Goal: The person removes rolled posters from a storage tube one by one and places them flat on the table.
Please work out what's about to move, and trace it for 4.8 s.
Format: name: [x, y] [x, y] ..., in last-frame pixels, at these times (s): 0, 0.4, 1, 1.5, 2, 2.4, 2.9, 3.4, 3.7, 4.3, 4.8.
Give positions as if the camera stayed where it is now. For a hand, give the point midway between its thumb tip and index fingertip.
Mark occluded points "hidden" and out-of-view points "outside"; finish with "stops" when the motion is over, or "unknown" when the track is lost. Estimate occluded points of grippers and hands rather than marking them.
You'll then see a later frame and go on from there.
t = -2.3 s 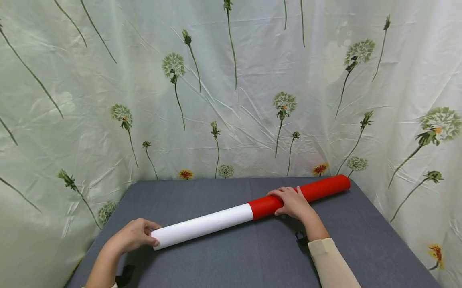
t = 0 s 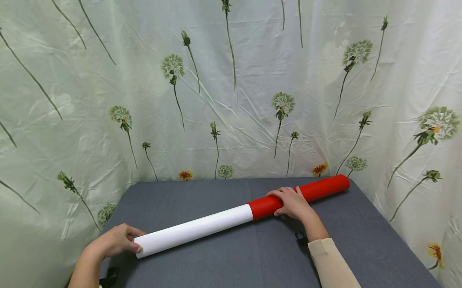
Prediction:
red storage tube: [300, 196] [300, 196] [300, 196] [300, 196] [299, 197] [298, 196] [298, 195] [302, 200] [305, 204] [304, 211] [305, 215]
racing poster with white back: [196, 229] [195, 230] [192, 230] [190, 232] [190, 244] [199, 241] [209, 242] [211, 246] [212, 245] stops
left hand: [140, 246] [138, 247] [132, 247] [128, 250] [128, 248] [143, 232] [156, 223] [156, 227] [157, 228] [158, 224] [159, 224]

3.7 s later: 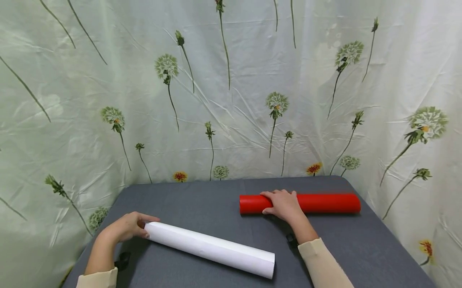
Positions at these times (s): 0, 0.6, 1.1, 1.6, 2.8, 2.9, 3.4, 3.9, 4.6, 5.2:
red storage tube: [300, 204] [299, 211] [300, 215] [300, 214] [298, 214] [297, 214] [287, 207] [275, 201] [257, 193] [249, 190]
racing poster with white back: [207, 246] [207, 243] [208, 243] [207, 243] [208, 243] [208, 243] [208, 242] [209, 241] [212, 236] [217, 226]
right hand: [261, 205] [258, 202] [258, 200] [278, 203] [311, 218] [310, 217] [299, 210] [287, 203] [268, 194] [261, 190]

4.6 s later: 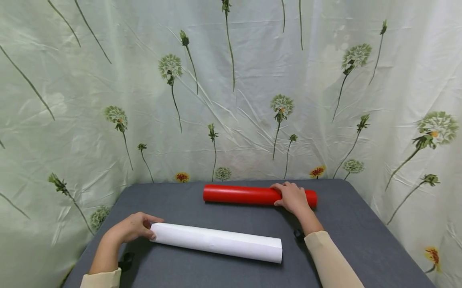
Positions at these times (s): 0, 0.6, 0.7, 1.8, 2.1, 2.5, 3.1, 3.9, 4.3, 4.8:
red storage tube: [260, 196] [252, 193] stops
racing poster with white back: [215, 241] [220, 230] [221, 229] [227, 223] [229, 223] [230, 222] [232, 223] [233, 224] [233, 232] [239, 239]
left hand: [156, 231] [161, 231] [162, 231] [169, 231] [172, 231] [173, 230] [212, 220] [216, 231] [220, 243] [238, 254]
right hand: [272, 197] [265, 193] [264, 192] [258, 189] [243, 214] [248, 220] [248, 220] [248, 220] [247, 220] [244, 221]

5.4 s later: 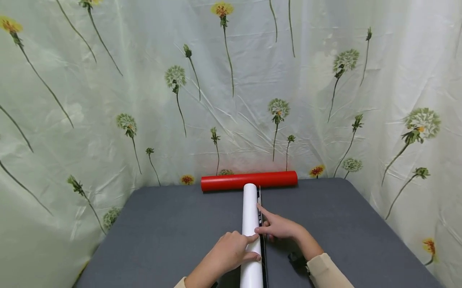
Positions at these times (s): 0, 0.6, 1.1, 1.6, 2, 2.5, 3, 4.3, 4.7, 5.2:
left hand: [259, 251] [260, 249] [258, 245] [257, 240] [250, 242] [248, 240] [250, 243] [246, 244] stops
right hand: [254, 218] [261, 230] [264, 232] [263, 233] [263, 234] [264, 234] [267, 234] stops

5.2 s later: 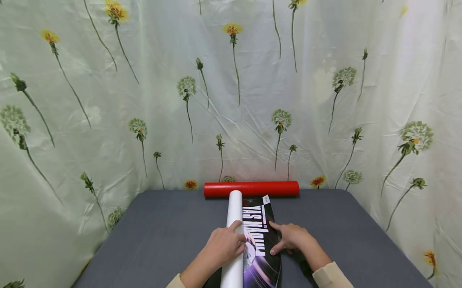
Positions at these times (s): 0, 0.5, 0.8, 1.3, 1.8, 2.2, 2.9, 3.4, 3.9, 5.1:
left hand: [244, 246] [245, 247] [243, 246] [240, 246] [241, 246] [239, 246] [238, 245] [236, 244] [235, 243] [228, 241]
right hand: [269, 240] [270, 239] [270, 239] [271, 239] [272, 239] [273, 239] [275, 237] [277, 237] stops

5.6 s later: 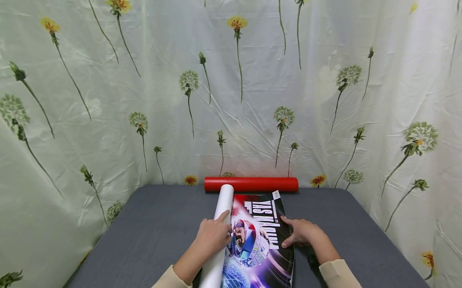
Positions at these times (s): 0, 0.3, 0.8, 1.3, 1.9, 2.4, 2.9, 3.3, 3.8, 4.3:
right hand: [280, 233] [281, 233] [282, 233] [284, 234] [285, 233] [287, 233] [289, 233] [291, 233] stops

